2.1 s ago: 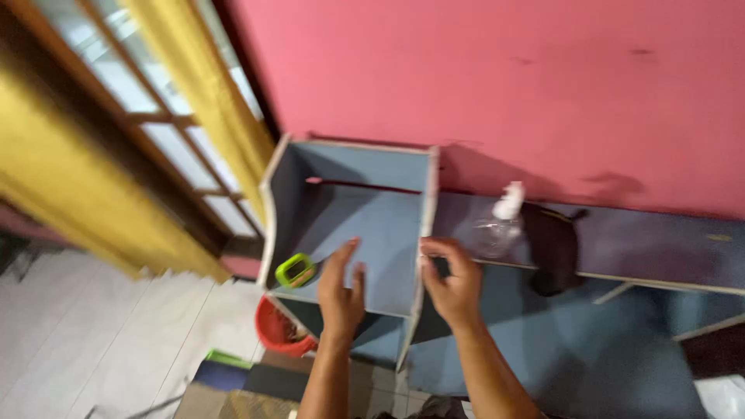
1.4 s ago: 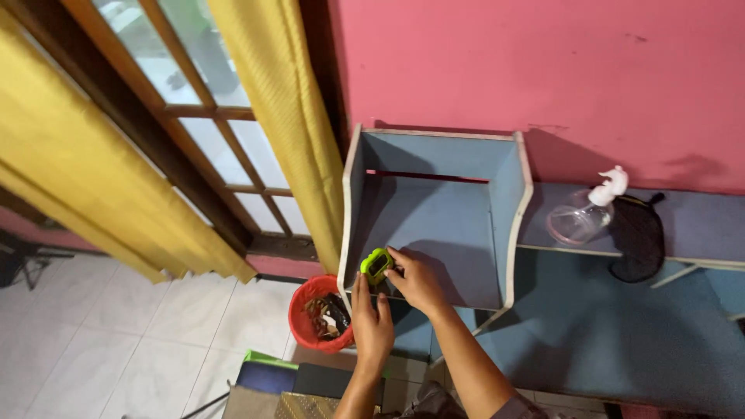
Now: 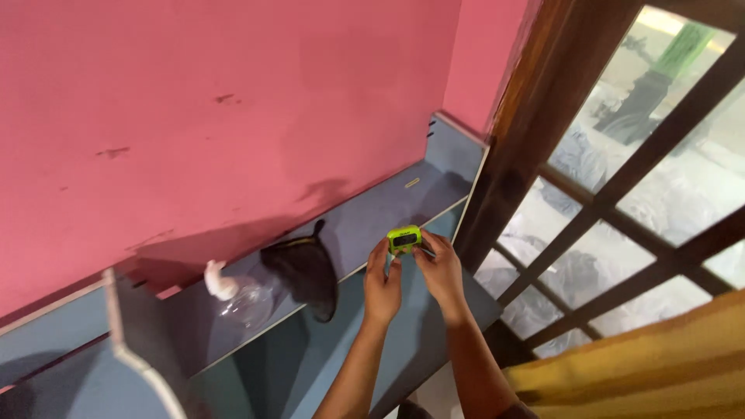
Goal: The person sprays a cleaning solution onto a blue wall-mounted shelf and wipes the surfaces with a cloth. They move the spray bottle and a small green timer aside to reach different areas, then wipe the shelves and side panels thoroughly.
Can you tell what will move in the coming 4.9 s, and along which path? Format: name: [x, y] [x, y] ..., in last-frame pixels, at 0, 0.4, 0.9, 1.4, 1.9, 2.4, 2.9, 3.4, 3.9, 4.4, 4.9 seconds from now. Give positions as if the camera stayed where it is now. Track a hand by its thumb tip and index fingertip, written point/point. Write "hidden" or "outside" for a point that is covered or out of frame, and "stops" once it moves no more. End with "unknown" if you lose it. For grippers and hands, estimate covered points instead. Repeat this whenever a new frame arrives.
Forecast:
small green digital timer: [404, 240] [419, 201] [434, 190] stops
clear spray bottle with white trigger: [241, 303] [241, 303] [241, 303] [241, 303] [241, 303] [241, 303] [245, 307] outside outside outside outside
left hand: [395, 260]/[386, 238] [408, 217]/[399, 200] [423, 203]/[413, 189] [423, 209]/[413, 192] [300, 332]/[302, 307] [152, 409]/[158, 380] outside/[136, 395] outside outside outside outside
right hand: [415, 248]/[422, 228] [424, 211]/[432, 194] [439, 204]/[448, 186] [444, 214]/[458, 194] [321, 278]/[319, 262] [224, 283]/[252, 238] [222, 296]/[229, 268] outside outside outside outside

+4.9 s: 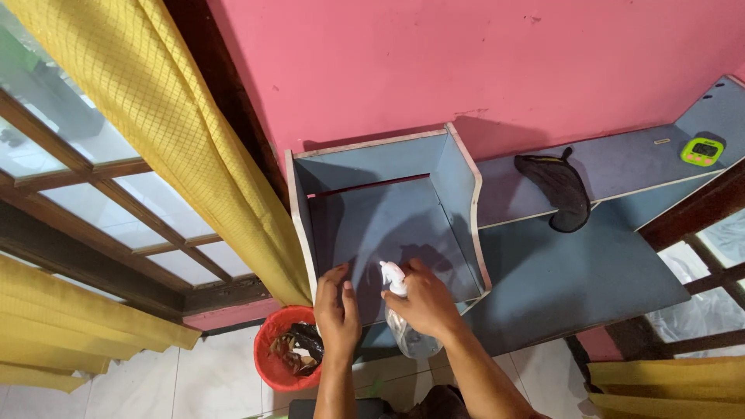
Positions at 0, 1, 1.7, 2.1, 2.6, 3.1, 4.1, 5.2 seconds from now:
clear spray bottle with white trigger: [409, 317] [400, 277] [417, 259] [417, 252] [413, 252] [448, 250] [473, 318] [417, 341]
left hand: [345, 282]/[345, 271] [346, 273]/[340, 254] [380, 261]/[376, 246] [378, 250]/[374, 234] [370, 253]/[364, 234] [377, 256]/[372, 240] [396, 267]/[394, 253] [337, 306]/[338, 295]
right hand: [386, 297]/[396, 282] [384, 253]/[395, 232] [410, 230]/[424, 212] [407, 227]/[420, 212] [397, 232]/[408, 216] [440, 222]/[461, 203] [458, 280]/[475, 261] [394, 312]/[403, 295]

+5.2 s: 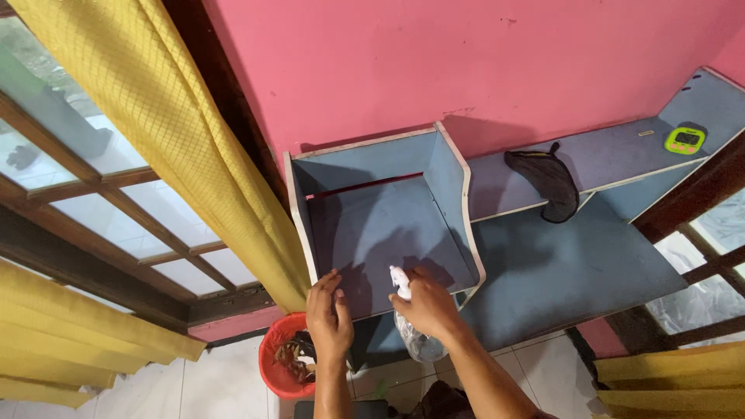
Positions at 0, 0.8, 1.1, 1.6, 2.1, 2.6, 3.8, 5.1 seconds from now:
clear spray bottle with white trigger: [417, 324] [421, 341] [429, 339] [466, 341] [473, 333] [458, 304] [527, 188] [504, 170]
black cleaning cloth: [548, 182] [548, 182] [548, 182] [548, 182] [548, 182] [548, 182] [548, 182] [564, 167]
left hand: [339, 290]/[340, 280] [329, 298]/[332, 289] [338, 300]/[337, 288] [383, 311]/[381, 299] [391, 313]/[388, 301] [370, 285]/[371, 272] [497, 227]/[494, 216] [434, 233]/[433, 223]
right hand: [393, 295]/[402, 281] [393, 324]/[397, 301] [401, 319]/[407, 298] [445, 315]/[451, 290] [458, 303]/[470, 290] [444, 272]/[457, 256] [520, 167]/[531, 144] [577, 164]/[572, 175]

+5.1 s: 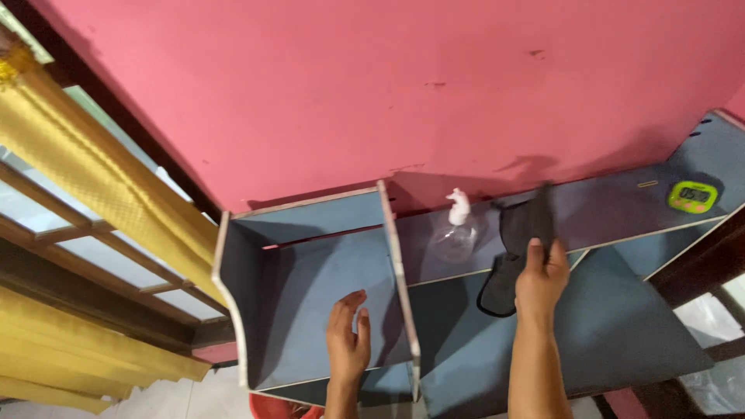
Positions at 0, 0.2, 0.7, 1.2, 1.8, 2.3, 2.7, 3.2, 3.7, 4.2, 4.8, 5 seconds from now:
black cleaning cloth: [520, 242] [427, 248] [336, 287] [334, 275] [294, 286] [362, 270] [372, 273] [367, 280] [344, 323] [367, 327] [344, 313] [331, 341]
left hand: [362, 309]/[363, 297] [310, 319]/[309, 305] [250, 337]/[242, 315] [247, 336]/[240, 313] [247, 340]/[238, 317] [256, 340]/[242, 317] [252, 338]/[242, 317] [285, 348]/[278, 324] [301, 342]/[292, 317] [298, 339]/[290, 315] [240, 358]/[237, 335] [235, 358]/[230, 336]
right hand: [533, 240]/[533, 249] [429, 276]/[436, 251] [312, 300]/[317, 272] [308, 278]/[319, 250] [269, 304]/[268, 270] [330, 275]/[351, 248] [339, 271]/[368, 245] [335, 275]/[370, 249] [318, 340]/[343, 299] [350, 348]/[377, 310] [313, 320]/[335, 283] [312, 366]/[323, 320]

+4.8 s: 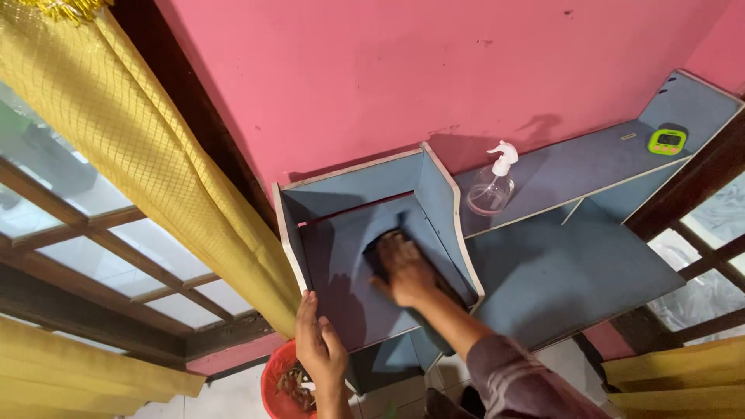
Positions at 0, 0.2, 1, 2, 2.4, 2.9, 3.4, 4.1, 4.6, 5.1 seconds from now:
black cleaning cloth: [402, 268] [396, 295] [360, 313] [328, 284] [308, 252] [315, 263] [321, 240] [313, 226] [312, 218] [306, 216]
left hand: [321, 319]/[313, 297] [314, 321]/[305, 300] [297, 320]/[300, 302] [272, 319]/[296, 273] [295, 285]/[296, 263] [305, 264]/[299, 251] stops
right hand: [369, 281]/[382, 244] [380, 323]/[378, 280] [330, 324]/[336, 285] [319, 254]/[302, 245] [294, 245]/[285, 221] [311, 255]/[289, 239] [310, 221]/[285, 212] [305, 211]/[283, 203] [291, 197]/[277, 187] [299, 210]/[281, 200]

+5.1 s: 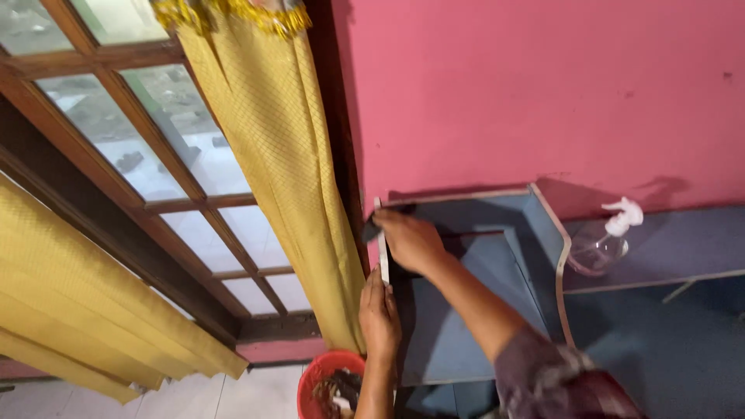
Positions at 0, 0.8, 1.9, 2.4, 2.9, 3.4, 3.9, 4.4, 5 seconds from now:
black cleaning cloth: [396, 239] [397, 251] [404, 285] [398, 279] [397, 288] [396, 299] [395, 286] [392, 289] [398, 285]
left hand: [387, 288]/[376, 266] [388, 283]/[378, 263] [382, 288]/[374, 274] [384, 290]/[376, 279] [381, 311]/[386, 303] [378, 301]/[377, 287] [380, 300]/[385, 294] [386, 306]/[386, 293] [391, 309]/[391, 293]
right hand: [391, 232]/[376, 218] [390, 238]/[377, 226] [393, 257]/[379, 243] [396, 270]/[382, 252] [403, 292]/[387, 282] [392, 305]/[390, 290] [392, 275]/[403, 272] [389, 280]/[403, 277] [390, 267]/[395, 252]

